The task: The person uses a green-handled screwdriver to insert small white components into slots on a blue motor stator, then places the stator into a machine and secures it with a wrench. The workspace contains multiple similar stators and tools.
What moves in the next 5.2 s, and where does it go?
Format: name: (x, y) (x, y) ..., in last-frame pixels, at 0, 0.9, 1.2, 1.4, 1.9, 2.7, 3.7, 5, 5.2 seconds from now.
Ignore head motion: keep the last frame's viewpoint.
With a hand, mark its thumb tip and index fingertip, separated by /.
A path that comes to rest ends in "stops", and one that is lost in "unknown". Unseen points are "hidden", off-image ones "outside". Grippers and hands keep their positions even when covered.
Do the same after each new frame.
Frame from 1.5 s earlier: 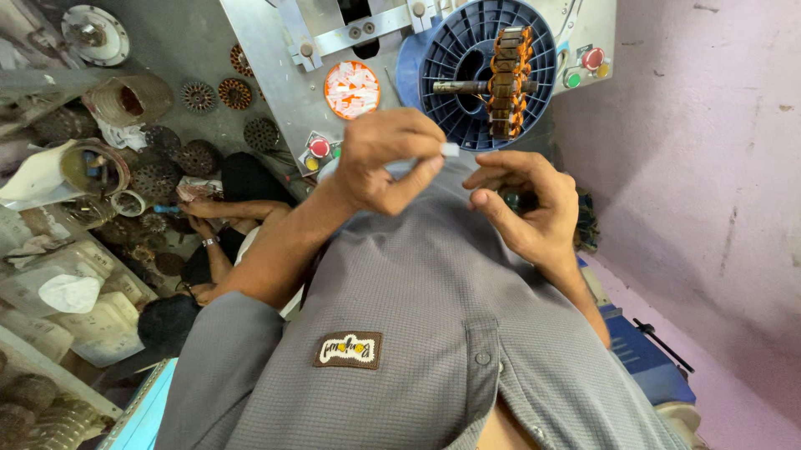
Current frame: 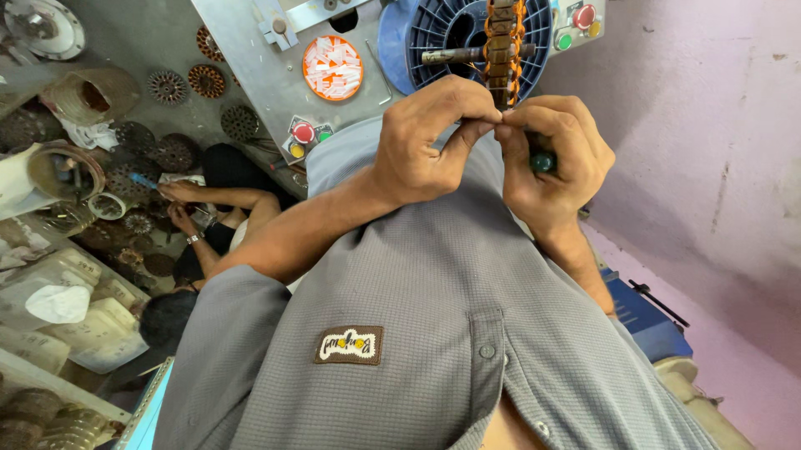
green-handled screwdriver: (542, 161) (550, 119) (559, 101) (589, 51) (605, 41) (610, 38) (590, 42) (542, 124) (533, 119)
copper-wound motor stator with shaft: (503, 53) (506, 58) (509, 61) (512, 60) (516, 59) (518, 58) (512, 56) (497, 57) (497, 58)
small white insulation strip: (502, 117) (523, 67) (524, 67) (526, 68) (532, 70) (538, 76) hidden hidden hidden
left hand: (492, 116)/(493, 108) (497, 59)/(530, 29) (502, 63)/(529, 38) (504, 63)/(530, 35) (504, 96)/(534, 34) (506, 103)/(540, 44) (498, 89)/(526, 27) (479, 60)/(493, 28) (479, 63)/(501, 29)
right hand: (504, 117)/(516, 117) (530, 80)/(533, 74) (544, 85)/(539, 74) (536, 71)/(544, 58) (533, 68)/(549, 50) (544, 67)/(556, 56) (527, 67)/(555, 52) (527, 102)/(587, 158) (524, 100)/(566, 157)

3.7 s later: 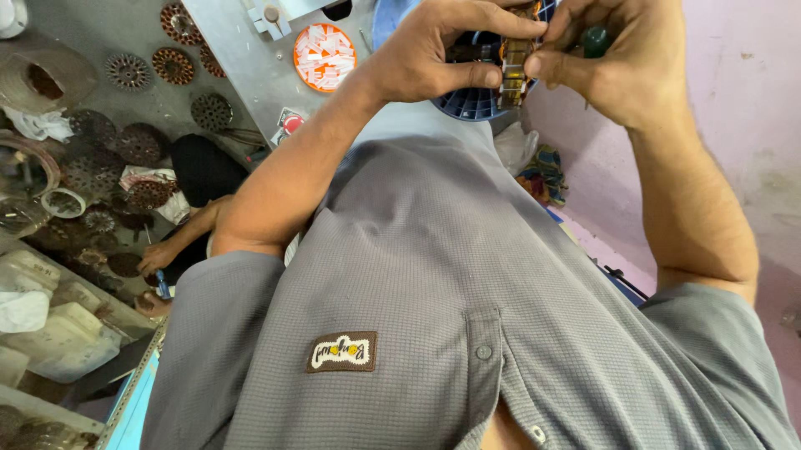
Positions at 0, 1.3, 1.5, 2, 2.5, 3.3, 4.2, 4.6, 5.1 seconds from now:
green-handled screwdriver: (593, 42) (553, 125) (544, 120) (566, 109) (572, 117) (617, 47) (645, 117) (579, 128) (568, 127)
left hand: (502, 87)/(532, 26) (482, 56)/(496, 24) (481, 59)/(504, 26) (491, 71)/(517, 37) (495, 73)/(524, 35) (496, 58)/(526, 32) (339, 51)/(337, 42) (322, 65)/(317, 59) (320, 62)/(321, 54)
right hand: (530, 65)/(558, 51) (534, 101)/(603, 161) (530, 99)/(580, 159) (544, 87)/(600, 130) (551, 91)/(613, 140) (589, 46)/(701, 22) (609, 97)/(656, 79) (555, 124)/(596, 98) (545, 117)/(584, 91)

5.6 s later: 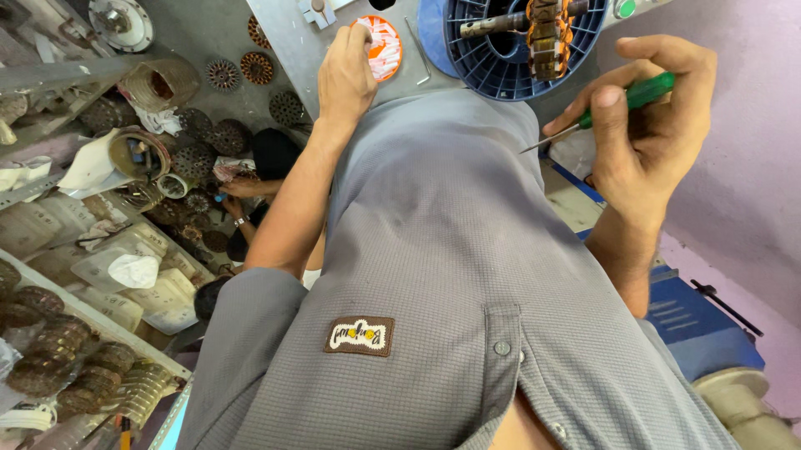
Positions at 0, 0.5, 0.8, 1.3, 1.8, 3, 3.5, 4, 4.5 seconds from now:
green-handled screwdriver: (613, 108) (562, 136) (578, 129) (595, 143) (591, 136) (643, 37) outside outside (721, 18)
copper-wound motor stator with shaft: (548, 25) (548, 25) (548, 25) (548, 25) (548, 25) (564, 31) (561, 25) (553, 22) (550, 25)
small white insulation strip: hidden (501, 103) (524, 112) (538, 108) (548, 84) hidden (587, 40) hidden hidden
left hand: (366, 44)/(367, 40) (488, 97)/(486, 83) (509, 110)/(508, 99) (527, 115)/(528, 97) (538, 84)/(540, 68) (554, 35)/(584, 5) (552, 65)/outside (541, 55)/outside (554, 93)/outside
right hand: (600, 84)/(624, 58) (502, 102)/(516, 94) (527, 113)/(539, 106) (552, 106)/(564, 102) (557, 80)/(569, 80) (603, 49)/(602, 32) (589, 39)/(610, 11) (570, 31)/(607, 8) (753, 20)/outside

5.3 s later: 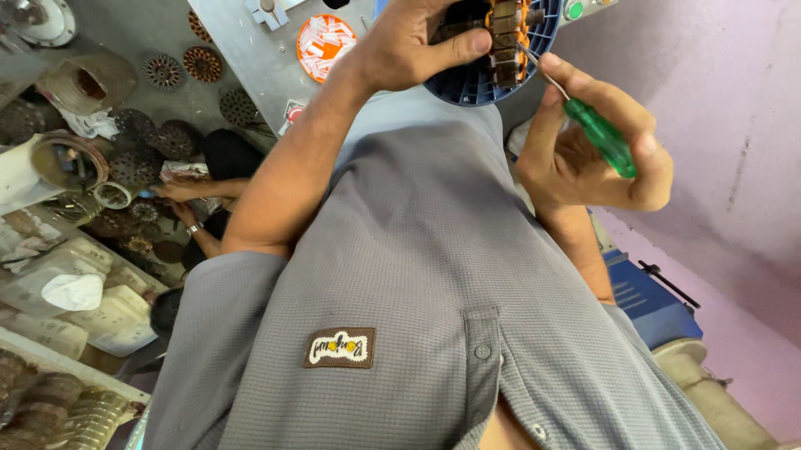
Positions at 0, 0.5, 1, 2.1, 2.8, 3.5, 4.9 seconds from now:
green-handled screwdriver: (576, 109) (579, 101) (611, 69) (645, 35) (621, 92) (629, 86) hidden
left hand: (487, 44)/(500, 8) (499, 43)/(517, 5) (499, 38)/(524, 6) (453, 21)/(437, 2) (345, 27)/(319, 10) (305, 38)/(309, 23) (305, 55)/(300, 46)
right hand: (556, 88)/(639, 137) (558, 74)/(609, 130) (583, 41)/(696, 51) (619, 26)/(634, 26) (597, 89)/(701, 65) (616, 78)/(688, 57) (521, 100)/(510, 95)

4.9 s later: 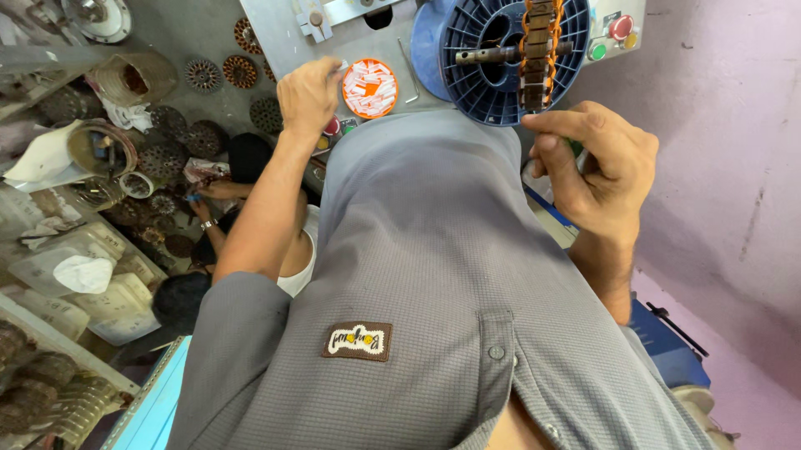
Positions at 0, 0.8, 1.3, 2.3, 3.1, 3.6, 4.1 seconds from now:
green-handled screwdriver: hidden hidden (546, 158) (581, 140) (603, 126) (606, 123) (590, 111)
small white insulation strip: (343, 65) (465, 129) (490, 118) (543, 96) (567, 74) (568, 75) (557, 71)
left hand: (340, 70)/(337, 61) (457, 133)/(454, 120) (487, 130)/(491, 123) (529, 99)/(536, 83) (536, 61)/(566, 33) (534, 64)/(568, 38) (537, 64)/(558, 48)
right hand: (544, 124)/(534, 118) (478, 131)/(467, 128) (507, 127)/(513, 124) (545, 100)/(559, 97) (567, 80)/(582, 82) (569, 80)/(585, 82) (575, 88)/(569, 81)

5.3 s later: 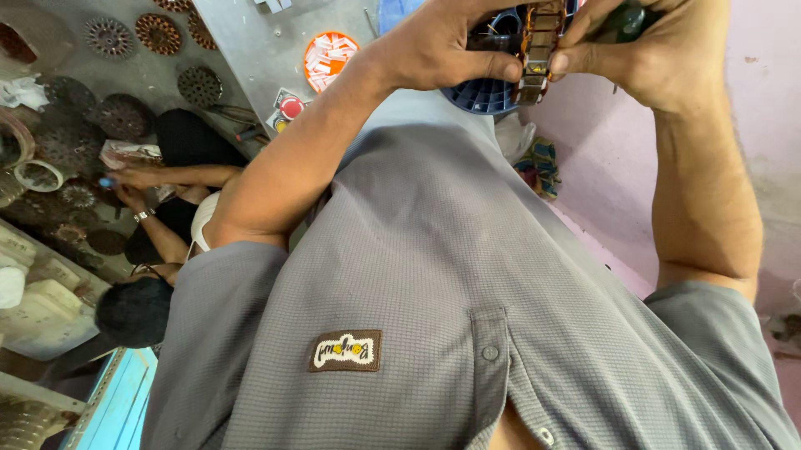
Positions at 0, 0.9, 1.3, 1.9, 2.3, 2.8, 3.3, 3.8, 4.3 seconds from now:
green-handled screwdriver: (630, 25) (646, 89) (601, 124) (573, 137) (593, 125) (655, 99) (659, 41) (650, 38) (624, 14)
left hand: (519, 79)/(546, 5) (529, 113)/(574, 9) (513, 75)/outside (517, 71)/(550, 32) (519, 81)/(554, 41) (521, 59)/(558, 34) stops
right hand: (556, 60)/(574, 43) (626, 78)/(737, 78) (573, 103)/(666, 154) (557, 110)/(615, 171) (573, 103)/(629, 156) (621, 77)/(775, 95) (603, 42)/outside (602, 38)/outside (591, 37)/outside

